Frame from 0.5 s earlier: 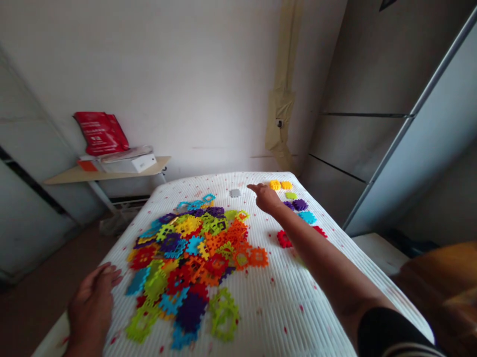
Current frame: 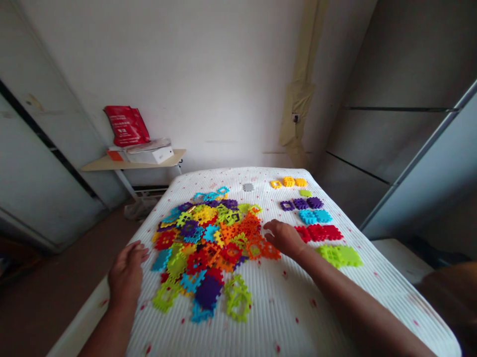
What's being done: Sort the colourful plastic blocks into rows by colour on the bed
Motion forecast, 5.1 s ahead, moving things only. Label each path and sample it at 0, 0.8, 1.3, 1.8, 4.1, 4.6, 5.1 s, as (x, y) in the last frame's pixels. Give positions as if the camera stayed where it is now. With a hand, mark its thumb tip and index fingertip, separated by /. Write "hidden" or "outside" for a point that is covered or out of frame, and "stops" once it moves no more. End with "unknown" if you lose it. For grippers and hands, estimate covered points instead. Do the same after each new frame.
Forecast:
right hand: (269, 234)/(264, 229) (268, 256)/(262, 235) (268, 245)/(264, 236) (262, 251)/(260, 235) (277, 267)/(282, 263) (278, 265)/(281, 262) (280, 256)/(280, 251)

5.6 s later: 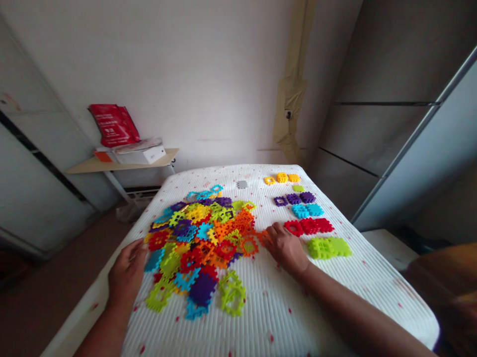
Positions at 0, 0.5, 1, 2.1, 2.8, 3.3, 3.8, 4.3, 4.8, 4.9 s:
small solid green block: (238, 205) (237, 204) (239, 191) (246, 197) (298, 183) (296, 186) stops
green square frame block: (218, 212) (218, 212) (218, 212) hidden hidden hidden hidden hidden hidden (221, 223)
left hand: (147, 246)/(144, 241) (146, 245)/(143, 240) (170, 226)/(167, 216) (243, 196)/(240, 201) (239, 201)/(238, 203) (229, 200)/(227, 202) (219, 202)/(220, 203) (227, 214)/(229, 212) (220, 216)/(225, 216) (219, 215)/(223, 216)
right hand: (268, 239)/(268, 237) (241, 207)/(236, 199) (238, 196)/(239, 195) (246, 206)/(244, 193) (301, 189)/(297, 180) (300, 193)/(294, 185) (298, 187)/(295, 182) (262, 202)/(260, 193) (264, 231)/(263, 227) (262, 232)/(262, 229)

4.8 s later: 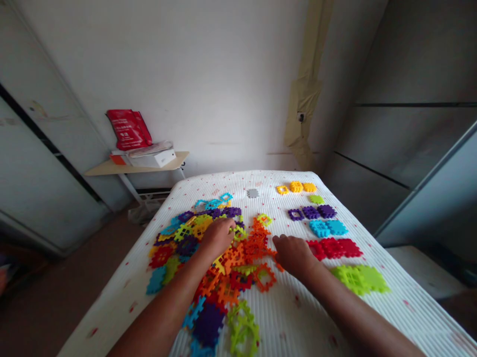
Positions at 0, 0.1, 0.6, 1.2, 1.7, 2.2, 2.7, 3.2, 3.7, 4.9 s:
green square frame block: (238, 233) (238, 230) (231, 220) (253, 248) (256, 247) (270, 262) (318, 288) (317, 285) (323, 285) (335, 289)
green square frame block: hidden (231, 238) (225, 237) (242, 255) (241, 264) (239, 272) (243, 278) (252, 278) (261, 280) (292, 301)
left hand: (230, 231)/(235, 231) (229, 230)/(233, 231) (224, 223)/(224, 222) (253, 241)/(249, 240) (251, 249)/(249, 245) (243, 259)/(241, 249) (244, 265)/(244, 255) (254, 267)/(252, 259) (259, 275)/(260, 266) (286, 295)/(279, 270)
right hand: (279, 252)/(277, 246) (277, 252)/(276, 247) (272, 249)/(273, 247) (254, 253)/(253, 226) (259, 259)/(255, 236) (274, 278)/(267, 253) (324, 303)/(312, 278) (322, 299)/(316, 282) (328, 292)/(317, 278) (299, 321)/(286, 284)

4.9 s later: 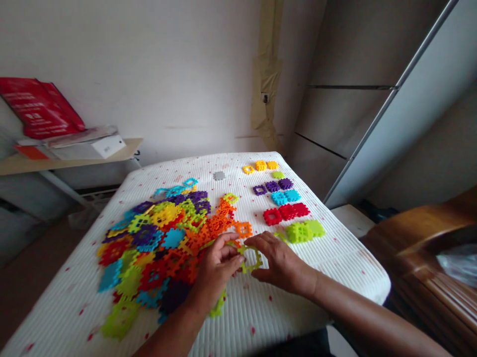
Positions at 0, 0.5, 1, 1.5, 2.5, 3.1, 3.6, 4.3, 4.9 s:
green square frame block: (250, 259) (271, 233) (278, 242) (275, 242) (278, 241) (278, 241) hidden hidden hidden
green square frame block: (219, 300) (219, 300) (219, 300) (219, 300) (215, 283) (251, 271) (278, 243) (280, 248) (282, 253)
green toothed block: hidden hidden (215, 242) (215, 242) (215, 242) (215, 242) (215, 242) (215, 242) (228, 250)
left hand: (244, 255)/(239, 238) (232, 246)/(226, 232) (156, 273)/(155, 263) (177, 298)/(183, 291) (202, 294)/(205, 276) (238, 284)/(240, 271) (186, 266)/(187, 254) (197, 267)/(201, 257) (207, 250)/(213, 247)
right hand: (256, 273)/(244, 247) (271, 245)/(262, 225) (281, 249)/(273, 237) (282, 247)/(273, 237) (241, 291)/(233, 261) (257, 278)/(246, 256) (287, 249)/(272, 236) (263, 260)/(260, 256) (251, 261)/(253, 268)

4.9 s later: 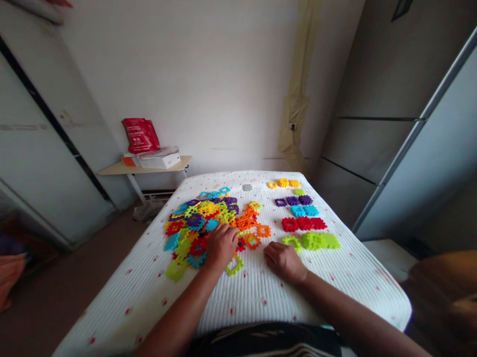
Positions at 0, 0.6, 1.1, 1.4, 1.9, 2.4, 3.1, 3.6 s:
green toothed block: (250, 240) (262, 248) (273, 248) (270, 251) (267, 251) (274, 249) (280, 246) (279, 246)
left hand: (236, 235)/(240, 234) (258, 244)/(264, 242) (241, 247)/(246, 248) (237, 251)/(242, 249) (253, 256)/(258, 256) (267, 255)/(267, 260) (274, 249)/(275, 255) (274, 251)/(274, 255)
right hand: (268, 252)/(269, 260) (271, 255)/(265, 250) (275, 250)/(279, 256) (275, 255)/(278, 260) (272, 256)/(276, 259) (301, 251)/(283, 241) (300, 250)/(288, 238) (300, 250)/(289, 237)

